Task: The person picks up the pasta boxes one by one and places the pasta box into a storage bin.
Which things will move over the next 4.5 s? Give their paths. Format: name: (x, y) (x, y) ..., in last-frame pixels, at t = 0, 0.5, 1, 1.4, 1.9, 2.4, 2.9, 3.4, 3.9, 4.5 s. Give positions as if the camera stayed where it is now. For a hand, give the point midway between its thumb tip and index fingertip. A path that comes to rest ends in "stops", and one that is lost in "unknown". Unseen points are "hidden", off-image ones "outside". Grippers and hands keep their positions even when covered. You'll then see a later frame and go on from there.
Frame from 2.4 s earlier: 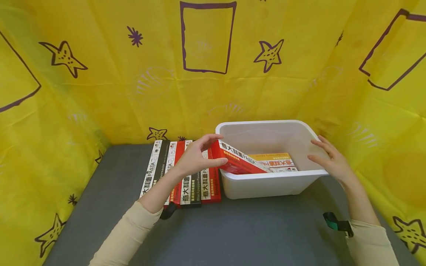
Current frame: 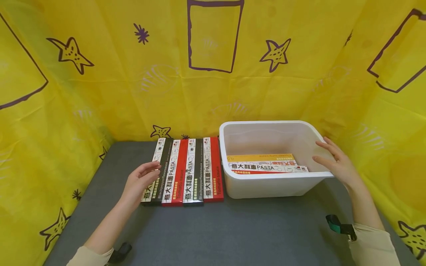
black and white pasta box: (160, 166) (160, 166) (159, 166) (160, 167) (159, 167) (155, 167) (152, 168) (152, 169) (148, 168) (142, 164)
left hand: (156, 167) (143, 179) (149, 187) (151, 189) (151, 189) (142, 189) (136, 191) (137, 192) (132, 186) (122, 174)

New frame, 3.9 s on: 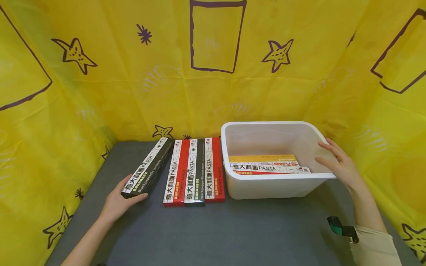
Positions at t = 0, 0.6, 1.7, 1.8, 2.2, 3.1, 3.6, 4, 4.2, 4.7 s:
black and white pasta box: (149, 167) (143, 162) (142, 151) (146, 151) (166, 149) (215, 140) (229, 140) (235, 143) (236, 145) (250, 147)
left hand: (134, 185) (124, 173) (101, 166) (103, 164) (116, 155) (178, 133) (203, 127) (216, 128) (222, 131) (232, 135)

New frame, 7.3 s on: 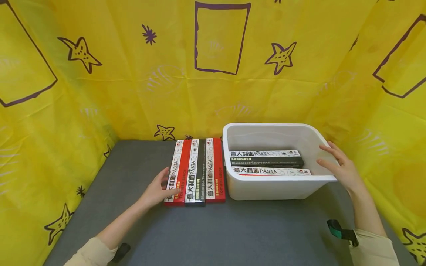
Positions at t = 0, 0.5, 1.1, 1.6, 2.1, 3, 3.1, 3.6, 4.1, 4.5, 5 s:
red and white pasta box: (178, 170) (179, 170) (179, 168) (178, 168) (176, 167) (169, 169) (168, 169) (167, 169) (163, 164) (162, 163) (160, 160)
left hand: (170, 179) (171, 184) (179, 190) (171, 187) (168, 186) (152, 190) (150, 191) (150, 191) (143, 178) (143, 176) (142, 173)

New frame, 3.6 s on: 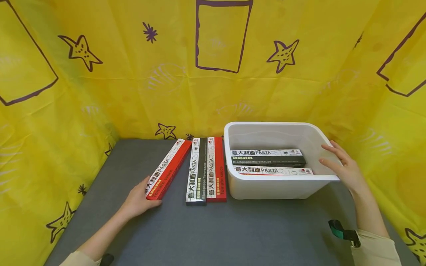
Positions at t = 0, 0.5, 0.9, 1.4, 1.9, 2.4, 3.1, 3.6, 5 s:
red and white pasta box: (168, 168) (164, 163) (163, 162) (161, 159) (163, 146) (187, 144) (227, 157) (243, 161) (275, 167)
left hand: (151, 190) (144, 177) (144, 175) (143, 172) (138, 164) (150, 161) (187, 158) (208, 154) (232, 153)

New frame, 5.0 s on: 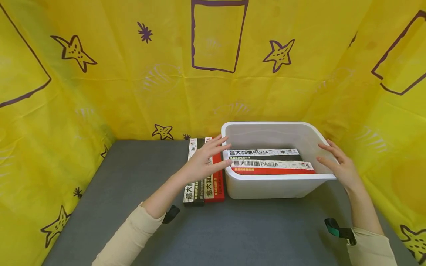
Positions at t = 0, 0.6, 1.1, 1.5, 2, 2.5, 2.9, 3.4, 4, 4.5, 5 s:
black and white pasta box: (194, 188) (194, 188) (194, 188) (194, 188) (197, 168) (198, 167) (197, 167) (196, 168) (187, 169) stops
left hand: (229, 154) (204, 152) (191, 164) (190, 177) (189, 184) (191, 186) (192, 187) (191, 187) (176, 190) (174, 194) (171, 191)

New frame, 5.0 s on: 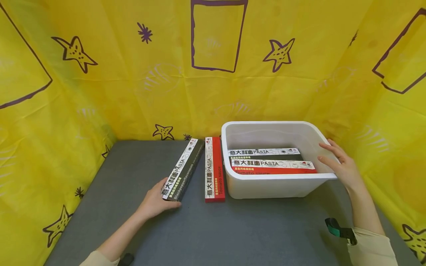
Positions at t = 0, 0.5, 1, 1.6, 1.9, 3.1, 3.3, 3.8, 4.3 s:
black and white pasta box: (184, 169) (181, 170) (181, 171) (173, 161) (168, 161) (200, 145) (210, 147) (224, 143) (234, 143)
left hand: (171, 191) (166, 192) (165, 193) (155, 174) (144, 166) (154, 148) (169, 146) (190, 137) (207, 137)

